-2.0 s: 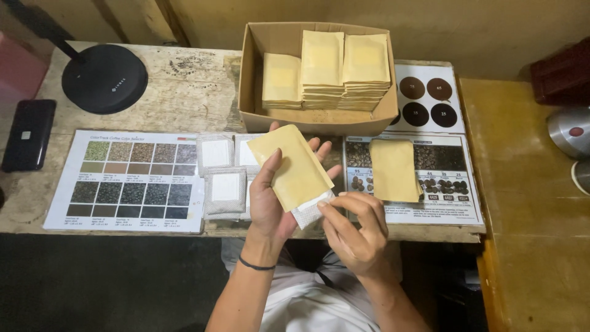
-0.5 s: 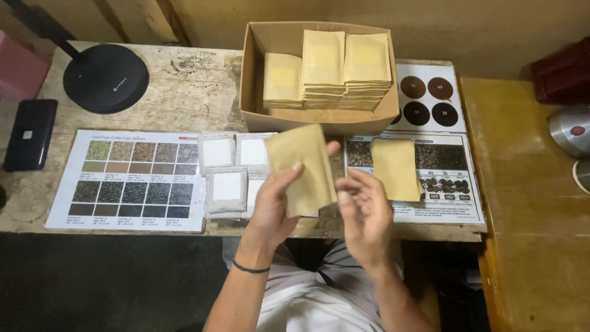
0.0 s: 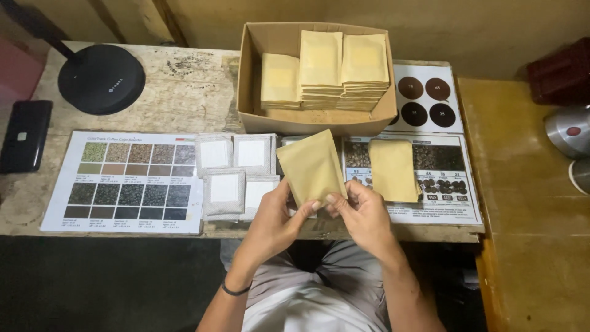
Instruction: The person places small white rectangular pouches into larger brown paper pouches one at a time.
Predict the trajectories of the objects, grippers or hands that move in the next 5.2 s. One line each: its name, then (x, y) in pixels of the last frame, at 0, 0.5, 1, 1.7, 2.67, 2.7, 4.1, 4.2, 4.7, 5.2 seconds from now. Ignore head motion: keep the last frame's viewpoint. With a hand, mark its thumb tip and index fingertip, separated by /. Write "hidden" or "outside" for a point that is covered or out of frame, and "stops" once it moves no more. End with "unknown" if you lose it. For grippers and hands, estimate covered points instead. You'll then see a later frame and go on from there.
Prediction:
brown paper pouch: (313, 170) (309, 173) (302, 185) (307, 199) (269, 65) (272, 66) (279, 74) stops
left hand: (316, 203)/(308, 192) (312, 204)/(304, 196) (306, 198)/(301, 193) (275, 185)/(283, 189) (257, 63)/(248, 60) (260, 63)/(254, 59) (285, 95)/(278, 77) (295, 93)/(291, 89) (379, 213)/(381, 197) (386, 204)/(378, 192)
right hand: (328, 195)/(332, 205) (320, 201)/(327, 213) (304, 198)/(307, 204) (314, 187)/(316, 199) (310, 127)/(314, 118) (306, 131)/(310, 121) (308, 129)/(311, 117) (322, 124)/(323, 112) (382, 205)/(391, 174) (396, 197)/(394, 183)

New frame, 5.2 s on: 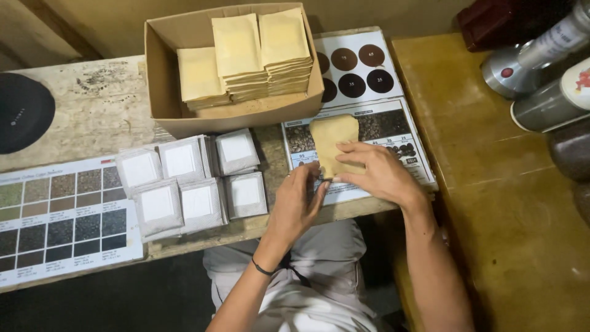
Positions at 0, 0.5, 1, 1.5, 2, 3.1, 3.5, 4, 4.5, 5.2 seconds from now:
brown paper pouch: (336, 147) (336, 150) (295, 193) (274, 179) (269, 180) (273, 184) (291, 175) (299, 186) (296, 186) (270, 175)
left hand: (328, 185)/(318, 173) (311, 185)/(289, 154) (244, 203)/(251, 207) (294, 216)/(284, 195) (284, 218)/(278, 204) (276, 210)/(274, 209) (269, 197)/(267, 193) (255, 191)/(257, 186) (248, 180)/(252, 181) (251, 161)/(252, 146)
right hand: (338, 175)/(335, 161) (363, 172)/(355, 164) (320, 187)/(319, 206) (295, 209)/(285, 194) (286, 207)/(280, 192) (295, 201)/(290, 206) (310, 194)/(306, 193) (323, 188)/(324, 199) (318, 189)/(324, 195) (266, 227)/(269, 211)

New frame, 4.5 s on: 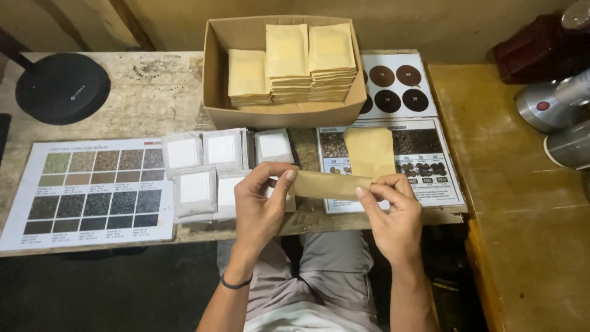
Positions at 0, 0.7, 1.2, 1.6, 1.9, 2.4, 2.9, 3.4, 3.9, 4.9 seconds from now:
brown paper pouch: (332, 185) (308, 174) (300, 175) (285, 176) (232, 173) (217, 178) (233, 168) (255, 158) (260, 160) (267, 163)
small white pouch: (275, 191) (275, 191) (275, 191) (275, 191) (275, 191) (276, 189) (285, 191) (305, 204) (299, 207) (303, 211)
left hand: (295, 170)/(298, 171) (296, 153)/(296, 140) (291, 156)/(321, 156) (275, 154)/(273, 140) (211, 156)/(214, 132) (193, 162)/(207, 140) (210, 153)/(217, 130) (236, 144)/(232, 118) (243, 144)/(246, 118) (253, 149)/(245, 121)
right hand: (358, 190)/(362, 196) (308, 217)/(311, 203) (278, 259)/(292, 193) (283, 239)/(292, 207) (306, 194)/(305, 188) (267, 200)/(293, 174) (284, 188)/(291, 181) (307, 193)/(307, 186) (299, 194)/(299, 193) (301, 187)/(299, 199)

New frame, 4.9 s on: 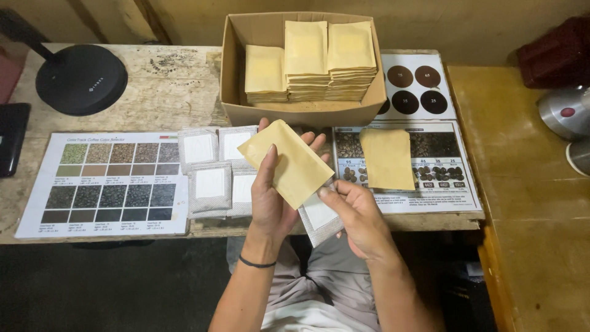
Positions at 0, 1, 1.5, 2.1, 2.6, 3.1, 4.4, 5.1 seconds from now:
brown paper pouch: (286, 162) (288, 166) (286, 167) (290, 169) (288, 166) (294, 169) (288, 177) (308, 176)
small white pouch: (323, 213) (322, 218) (320, 218) (321, 214) (321, 208) (319, 214) (296, 211) hidden
left hand: (273, 148)/(265, 120) (267, 144)/(306, 130) (265, 147)/(298, 129) (276, 153)/(277, 123) (283, 156)/(274, 118) (279, 149)/(271, 128) (271, 152)/(280, 138) (303, 171)/(317, 169)
right hand: (319, 188)/(316, 200) (318, 183)/(315, 199) (316, 208)/(326, 181) (321, 199)/(336, 184) (319, 197)/(325, 182) (319, 200)/(310, 197) (324, 204)/(309, 201) (327, 198)/(327, 204)

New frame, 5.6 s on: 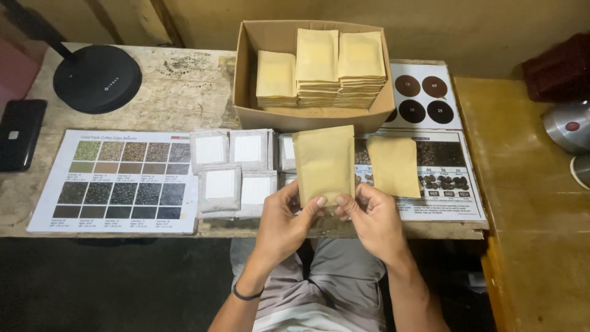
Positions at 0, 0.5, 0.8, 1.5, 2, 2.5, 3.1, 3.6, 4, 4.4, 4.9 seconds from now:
brown paper pouch: (324, 167) (316, 164) (312, 164) (265, 74) (276, 65) (277, 69) stops
brown paper pouch: (394, 167) (394, 167) (394, 167) (394, 167) (394, 167) (394, 167) (394, 167) (395, 165) (395, 166) (397, 166) (361, 187)
left hand: (326, 197)/(322, 191) (319, 196)/(314, 194) (319, 191)/(315, 186) (252, 83)/(246, 83) (266, 74)/(259, 65) (277, 96)/(275, 90) (347, 143)/(356, 135) (378, 199)/(379, 195) (376, 202)/(377, 198) (370, 192)/(364, 168) (316, 180)/(319, 177)
right hand: (336, 195)/(340, 209) (331, 193)/(336, 207) (325, 192)/(329, 188) (335, 120)/(336, 117) (314, 123)/(320, 113) (315, 125)/(320, 112) (395, 157)/(394, 150) (400, 194)/(399, 174) (402, 201)/(397, 180) (428, 176)/(426, 169) (400, 186)/(401, 186)

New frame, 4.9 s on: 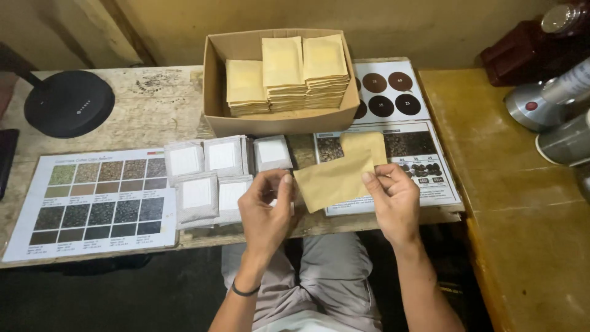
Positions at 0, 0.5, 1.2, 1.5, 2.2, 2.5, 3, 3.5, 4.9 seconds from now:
brown paper pouch: (335, 182) (310, 163) (310, 163) (311, 162) (306, 163) (311, 161) (325, 174) (325, 182) (295, 174)
left hand: (286, 179)/(289, 175) (322, 189)/(316, 182) (317, 189)/(314, 185) (318, 187)/(316, 184) (319, 188)/(317, 188) (321, 187)/(319, 187) (287, 168)/(278, 155) (289, 172)/(290, 172) (267, 148)/(311, 151)
right hand: (369, 176)/(370, 177) (325, 193)/(317, 186) (323, 189)/(318, 182) (322, 188)/(317, 180) (328, 186)/(325, 182) (334, 186)/(326, 185) (355, 181)/(351, 192) (355, 185)/(355, 182) (310, 200)/(313, 195)

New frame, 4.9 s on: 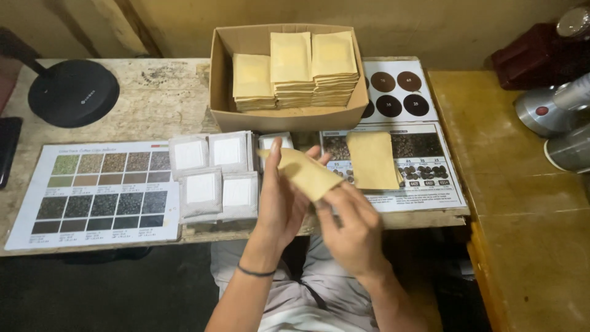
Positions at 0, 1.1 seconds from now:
brown paper pouch: (302, 172) (216, 175)
left hand: (276, 145)/(319, 149) (195, 157)/(203, 137)
right hand: (317, 199)/(321, 194) (286, 162)/(297, 152)

